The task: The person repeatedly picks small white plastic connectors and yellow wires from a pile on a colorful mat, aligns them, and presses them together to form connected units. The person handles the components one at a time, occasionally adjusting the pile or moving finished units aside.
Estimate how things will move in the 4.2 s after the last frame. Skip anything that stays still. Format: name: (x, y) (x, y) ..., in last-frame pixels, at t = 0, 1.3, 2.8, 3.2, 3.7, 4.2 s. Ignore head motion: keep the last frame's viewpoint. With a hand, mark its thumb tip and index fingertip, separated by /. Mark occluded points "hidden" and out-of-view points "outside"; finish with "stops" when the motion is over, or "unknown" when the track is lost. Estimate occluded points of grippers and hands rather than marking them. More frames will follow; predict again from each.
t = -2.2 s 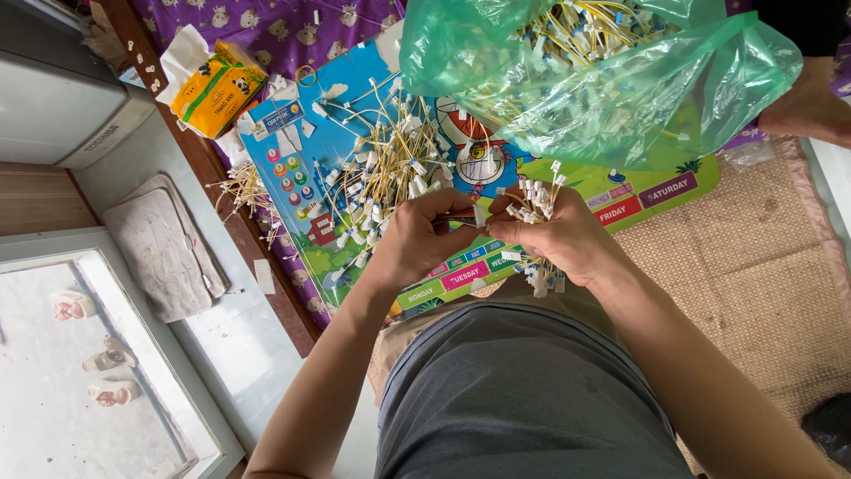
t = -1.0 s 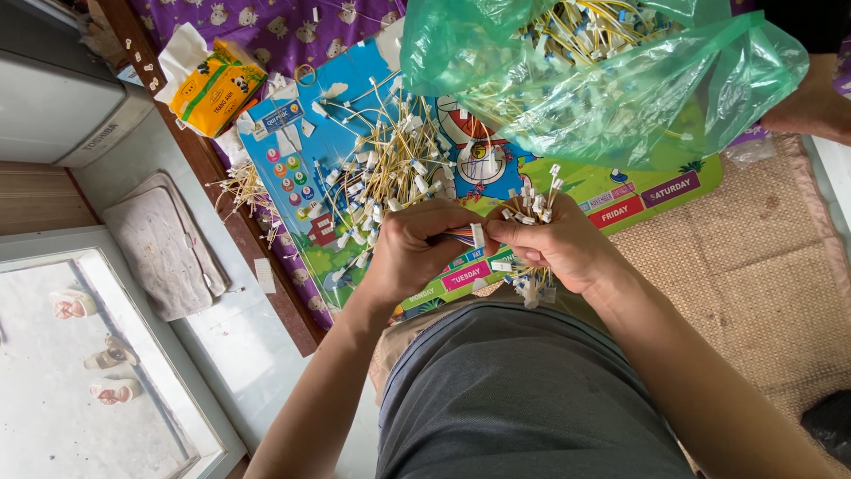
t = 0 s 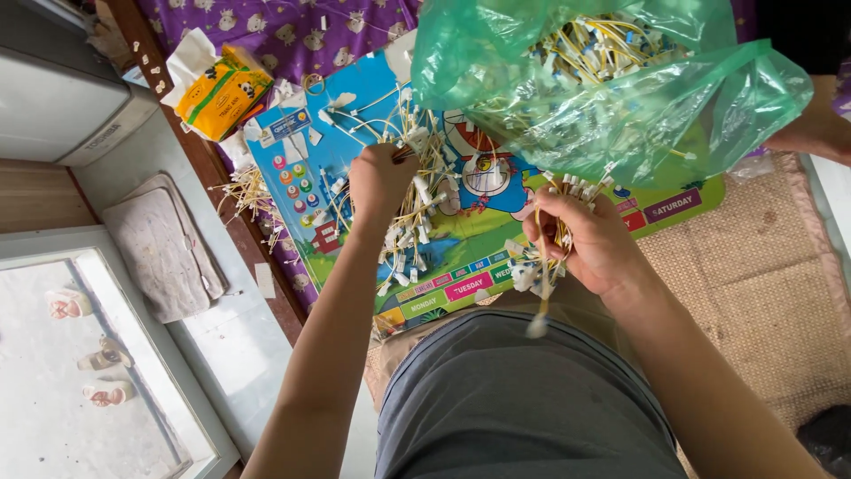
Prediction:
bundle of yellow wires with white connectors: (556, 234) (583, 258) (548, 249) (543, 248) (543, 255) (549, 253)
white connector with multicolored wires: (412, 145) hidden (509, 223) (497, 215) (490, 227) (494, 244)
left hand: (416, 165)/(404, 167) (521, 204)/(524, 203) (504, 223)/(508, 216) (499, 228)/(503, 219) (491, 232)/(501, 218) (490, 239)/(506, 226)
right hand: (537, 198)/(537, 207) (553, 237)/(554, 234) (514, 220)/(511, 231) (509, 224)/(509, 239) (515, 226)/(508, 232) (505, 234)/(504, 243)

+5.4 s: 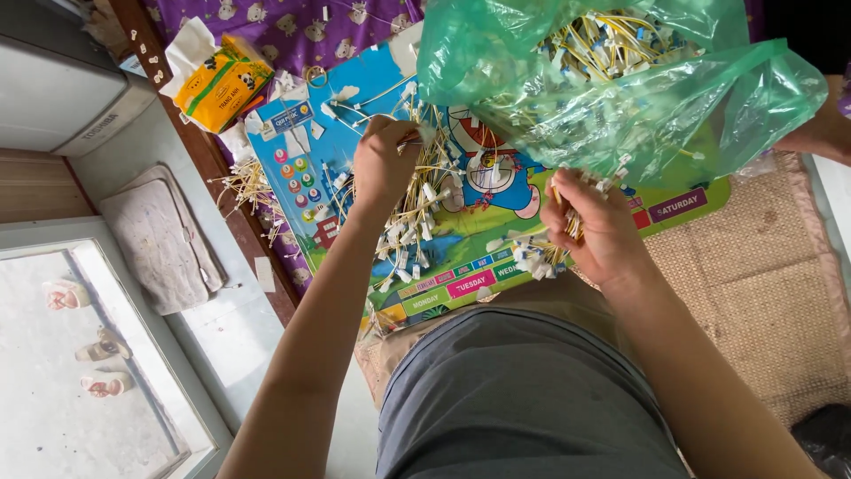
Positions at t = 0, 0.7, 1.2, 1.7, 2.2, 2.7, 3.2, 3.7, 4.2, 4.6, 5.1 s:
bundle of yellow wires with white connectors: (565, 226) (555, 224) (600, 254) (562, 246) (558, 244) (563, 246) (562, 245) (559, 237) (558, 215) (535, 212) (579, 213)
white connector with multicolored wires: (420, 137) (494, 213) (539, 196) (533, 193) (503, 210) (507, 232) (506, 232) (404, 166) (432, 171) (459, 204) (469, 218)
left hand: (418, 142)/(417, 128) (486, 214)/(502, 200) (531, 202)/(530, 195) (532, 199)/(532, 197) (503, 221)/(510, 205) (501, 224)/(514, 213) (514, 231)/(525, 215) (416, 165)/(406, 156) (424, 168)/(440, 157) (452, 204)/(463, 192) (456, 219)/(461, 218)
right hand: (560, 177)/(551, 194) (521, 199)/(513, 195) (580, 219)/(575, 220) (536, 207)/(532, 209) (525, 215)/(517, 212) (525, 225)/(523, 232) (524, 229)/(522, 238) (533, 207)/(539, 219) (528, 183)/(526, 174) (497, 197)/(499, 195) (553, 170)/(554, 165)

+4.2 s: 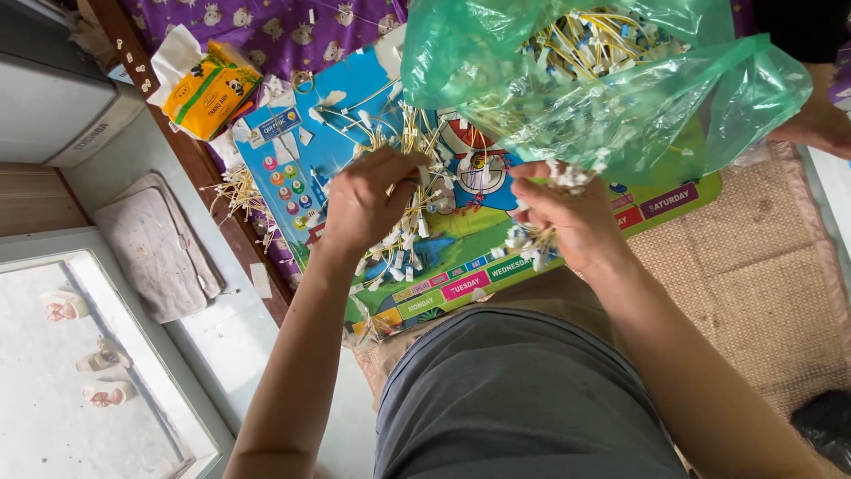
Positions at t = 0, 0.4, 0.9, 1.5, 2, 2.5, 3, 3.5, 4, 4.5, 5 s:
bundle of yellow wires with white connectors: (549, 216) (526, 213) (571, 213) (547, 238) (547, 242) (549, 246) (547, 243) (535, 246) (567, 229) (560, 234) (558, 243)
white connector with multicolored wires: (422, 176) (450, 207) (462, 219) (494, 204) (494, 229) (488, 237) (481, 232) (467, 222) (408, 163) (394, 177) (339, 151)
left hand: (413, 172)/(429, 161) (444, 207)/(454, 195) (449, 221)/(455, 219) (487, 206)/(496, 196) (497, 220)/(506, 209) (484, 228)/(491, 216) (477, 235)/(493, 219) (476, 229)/(480, 207) (412, 169)/(412, 161) (391, 188)/(393, 178) (341, 162)/(342, 149)
right hand: (518, 185)/(516, 175) (488, 199)/(490, 198) (543, 171)/(544, 165) (507, 208)/(506, 213) (515, 214)/(506, 213) (507, 221)/(501, 225) (504, 224)/(494, 229) (499, 222)/(493, 228) (547, 190)/(551, 193) (533, 188)/(532, 199) (525, 201)/(520, 205)

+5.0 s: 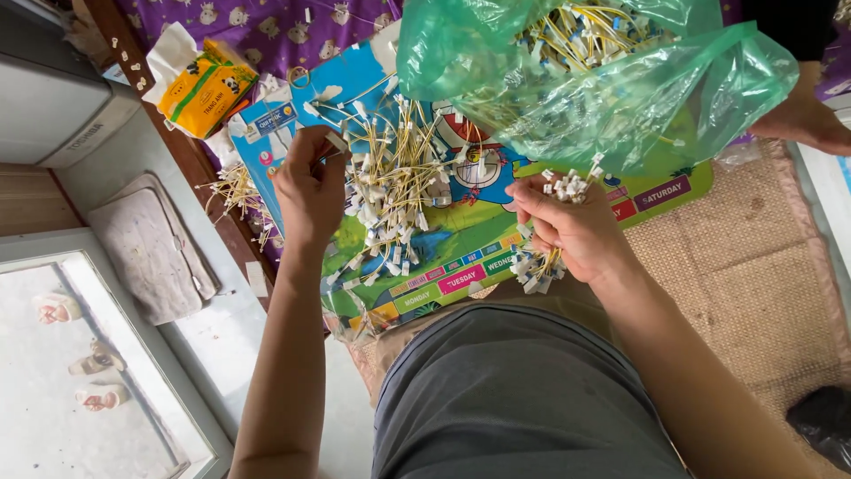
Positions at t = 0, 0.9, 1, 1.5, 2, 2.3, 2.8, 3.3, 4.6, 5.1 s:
bundle of yellow wires with white connectors: (552, 232) (550, 243) (552, 245) (530, 242) (535, 249) (538, 244) (539, 245) (533, 246) (496, 208) (563, 248)
white connector with multicolored wires: (334, 142) (427, 173) (437, 176) (489, 194) (491, 212) (486, 229) (484, 221) (484, 222) (420, 194) (445, 199)
left hand: (336, 153)/(337, 140) (473, 168)/(473, 188) (477, 180)/(471, 185) (486, 206)/(493, 202) (491, 228)/(496, 212) (486, 223)/(493, 212) (500, 246)/(503, 211) (486, 228)/(490, 216) (425, 198)/(422, 187) (445, 209)/(445, 197)
right hand: (518, 190)/(513, 194) (514, 224)/(511, 217) (515, 224)/(512, 214) (492, 209)/(495, 211) (514, 214)/(504, 209) (501, 214)/(494, 218) (504, 212)/(497, 220) (497, 222)/(492, 224) (458, 185)/(455, 178) (534, 222)/(515, 211)

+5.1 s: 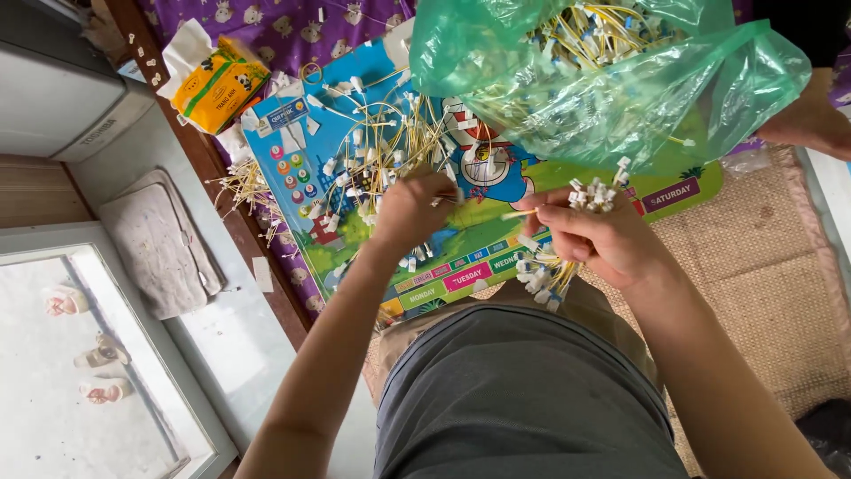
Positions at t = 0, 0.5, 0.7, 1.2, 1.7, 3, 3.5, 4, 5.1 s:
bundle of yellow wires with white connectors: (569, 242) (580, 245) (567, 237) (539, 233) (553, 232) (541, 234) (611, 137) outside (597, 45)
green plastic bag of wires: (600, 79) (600, 79) (600, 79) (600, 79) (600, 79) (600, 79) (600, 79) (571, 60) (573, 63)
white connector with multicolored wires: (452, 196) (469, 190) (477, 188) (502, 181) (493, 198) (492, 197) (500, 112) hidden hidden
left hand: (452, 205)/(451, 193) (467, 190)/(465, 185) (462, 182)/(459, 176) (502, 193)/(505, 189) (492, 211)/(502, 197) (498, 212)/(499, 196) (507, 116)/(490, 130) (515, 111)/(517, 85) (492, 158)/(464, 144)
right hand: (541, 216)/(522, 205) (555, 215)/(545, 205) (535, 207)/(526, 201) (508, 197)/(505, 198) (522, 201)/(517, 184) (521, 189)/(512, 191) (647, 45)/(638, 62) outside (508, 162)/(514, 159)

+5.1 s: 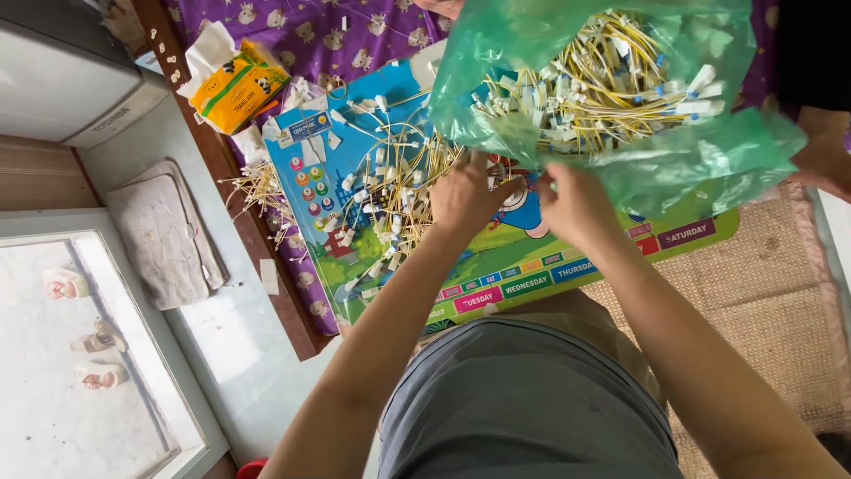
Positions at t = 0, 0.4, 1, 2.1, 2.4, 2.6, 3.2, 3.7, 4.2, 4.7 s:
green plastic bag of wires: (605, 104) (613, 97) (629, 93) (628, 107) stops
white connector with multicolored wires: hidden hidden (397, 229) (477, 217) (487, 220) (495, 222) (528, 231) (527, 261) (532, 283) (529, 268)
single yellow wire with white ends: hidden hidden hidden (495, 167) (568, 181) (602, 233) (544, 229) (542, 249) (541, 259) (537, 249)
left hand: (515, 188)/(487, 171) (482, 178)/(464, 185) (397, 231)/(400, 229) (469, 217)/(472, 208) (500, 202)/(497, 200) (500, 199)/(497, 200) (531, 238)/(534, 225) (527, 259)/(540, 246) (533, 263)/(543, 256) (533, 256)/(544, 246)
right hand: (533, 195)/(538, 191) (548, 131)/(565, 114) (574, 93)/(574, 81) (537, 170)/(529, 164) (633, 197)/(626, 185) (643, 228)/(632, 217) (538, 235)/(532, 235) (545, 251)/(535, 250) (544, 252)/(530, 261) (542, 252)/(528, 252)

